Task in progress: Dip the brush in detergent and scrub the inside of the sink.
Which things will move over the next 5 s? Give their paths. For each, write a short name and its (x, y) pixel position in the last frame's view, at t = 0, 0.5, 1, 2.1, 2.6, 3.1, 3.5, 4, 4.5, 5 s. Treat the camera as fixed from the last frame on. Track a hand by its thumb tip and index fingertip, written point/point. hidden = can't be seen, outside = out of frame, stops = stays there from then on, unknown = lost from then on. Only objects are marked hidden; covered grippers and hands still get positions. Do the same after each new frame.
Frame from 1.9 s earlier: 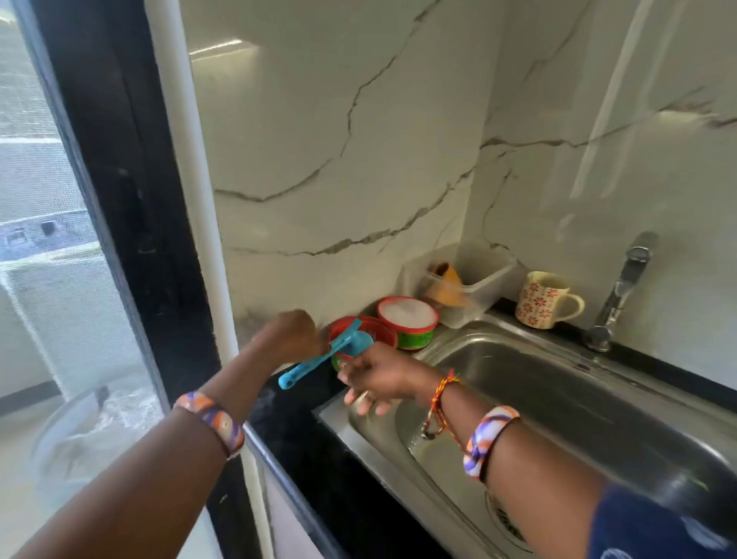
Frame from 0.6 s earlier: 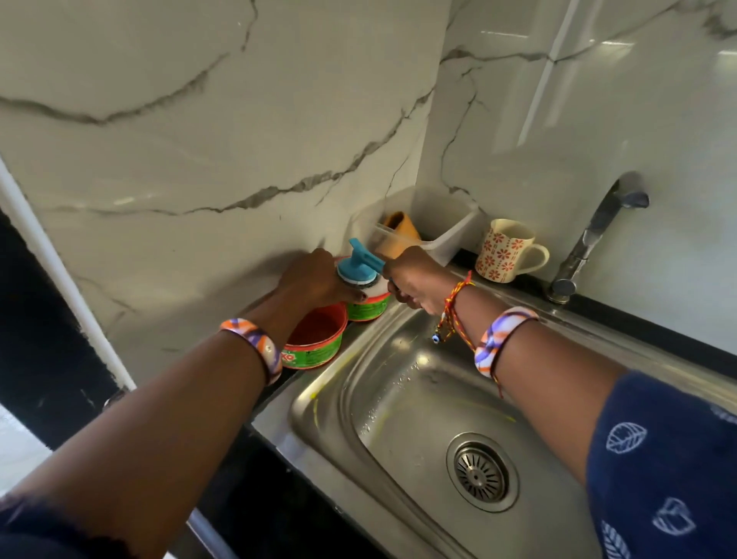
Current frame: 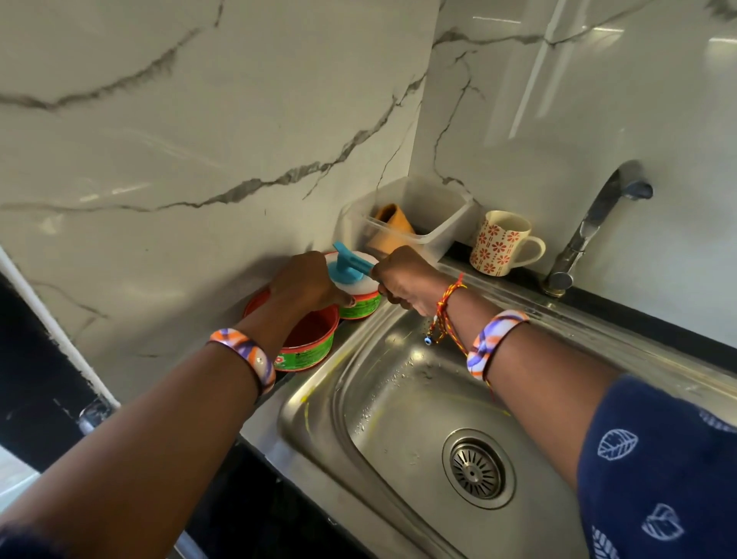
blue dish brush: (351, 266) (358, 241) (356, 254) (495, 399) (444, 404) (389, 409) (389, 406) (374, 463) (383, 416) (530, 405)
left hand: (354, 301)/(323, 270) (354, 293)/(329, 268) (350, 295)/(322, 267) (399, 335)/(402, 303) unknown
right hand: (376, 269)/(376, 271) (393, 241)/(388, 241) (388, 258)/(382, 264) (500, 406)/(500, 410) unknown

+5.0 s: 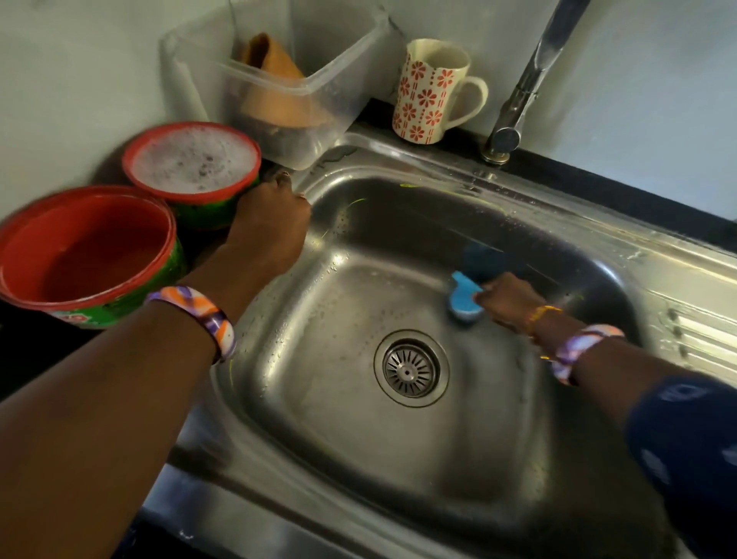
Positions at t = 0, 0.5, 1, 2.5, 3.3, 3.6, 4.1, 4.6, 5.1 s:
blue dish brush: (466, 296) (486, 301) (435, 289) (486, 450) (496, 384) (399, 452) (378, 453) (365, 447) (351, 438)
left hand: (292, 216)/(289, 194) (293, 218)/(287, 200) (293, 215)/(289, 193) (296, 214)/(288, 200) (295, 216)/(290, 196) (298, 211)/(296, 191) (302, 204)/(302, 182) (303, 205)/(307, 177) (303, 216)/(310, 176)
right hand: (458, 289)/(460, 294) (496, 302)/(502, 306) (459, 294)/(466, 293) (499, 433)/(491, 414) (511, 383)/(516, 390) (389, 437)/(382, 428) (388, 441)/(383, 441) (359, 423)/(353, 421) (358, 418)/(362, 420)

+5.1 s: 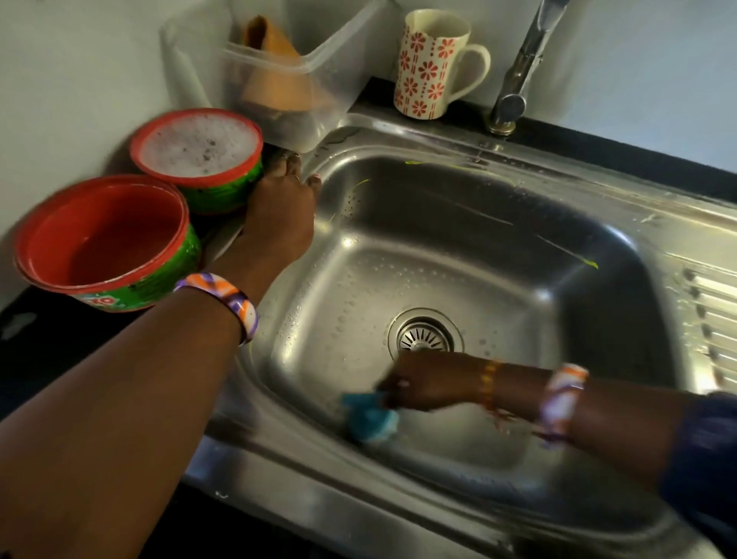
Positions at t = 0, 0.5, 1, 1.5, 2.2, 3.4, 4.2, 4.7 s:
blue dish brush: (371, 413) (399, 431) (347, 404) (311, 386) (347, 265) (376, 264) (516, 283) (492, 271)
right hand: (376, 393)/(380, 395) (399, 416)/(382, 397) (360, 404)/(348, 381) (333, 376)/(326, 357) (360, 264)/(361, 261) (385, 266)/(385, 262) (529, 285)/(537, 287) (504, 275)/(517, 278)

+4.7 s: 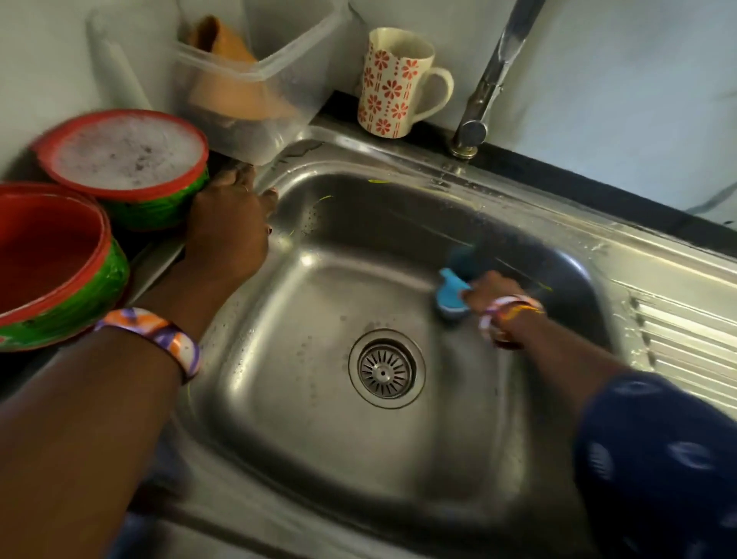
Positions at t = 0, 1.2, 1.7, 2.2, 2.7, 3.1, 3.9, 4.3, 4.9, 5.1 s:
blue dish brush: (454, 292) (381, 370) (320, 413) (354, 361) (334, 401) (439, 406) (356, 291) (317, 303) (323, 267) (254, 396)
right hand: (465, 297)/(478, 299) (394, 365)/(394, 358) (341, 406)/(334, 390) (372, 353)/(366, 331) (350, 406)/(346, 390) (449, 399)/(449, 411) (367, 302)/(355, 279) (343, 303)/(331, 291) (335, 267)/(336, 262) (267, 390)/(261, 374)

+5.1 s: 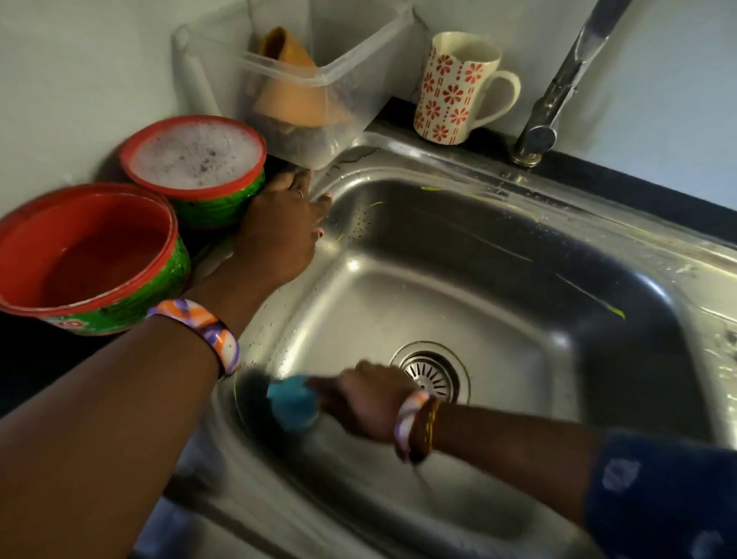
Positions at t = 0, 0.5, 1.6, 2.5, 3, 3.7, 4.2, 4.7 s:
blue dish brush: (295, 399) (508, 316) (516, 323) (522, 544) (300, 416) (332, 365) (194, 136) (163, 72)
left hand: (322, 216)/(330, 177) (321, 218)/(331, 181) (315, 223)/(323, 183) (312, 218)/(319, 176) (314, 220)/(322, 184) (281, 215)/(290, 171) (204, 228)/(177, 188) (203, 232)/(169, 209)
right hand: (308, 394)/(303, 377) (505, 302)/(514, 292) (528, 323)/(532, 310) (529, 517)/(525, 501) (310, 406)/(306, 396) (377, 355)/(338, 349) (228, 134)/(216, 131) (217, 68)/(194, 57)

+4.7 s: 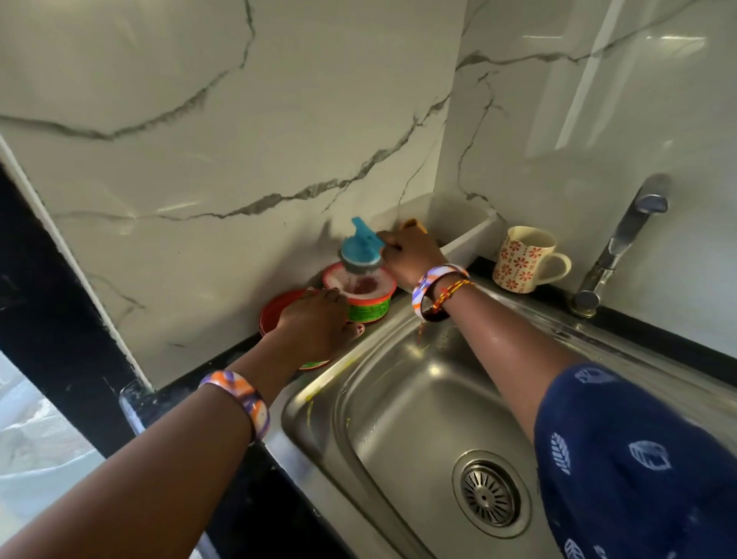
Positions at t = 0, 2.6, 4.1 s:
blue dish brush: (364, 246) hidden (449, 357)
left hand: (361, 322)/(342, 307) (397, 347)/(396, 332) (395, 346)/(394, 332)

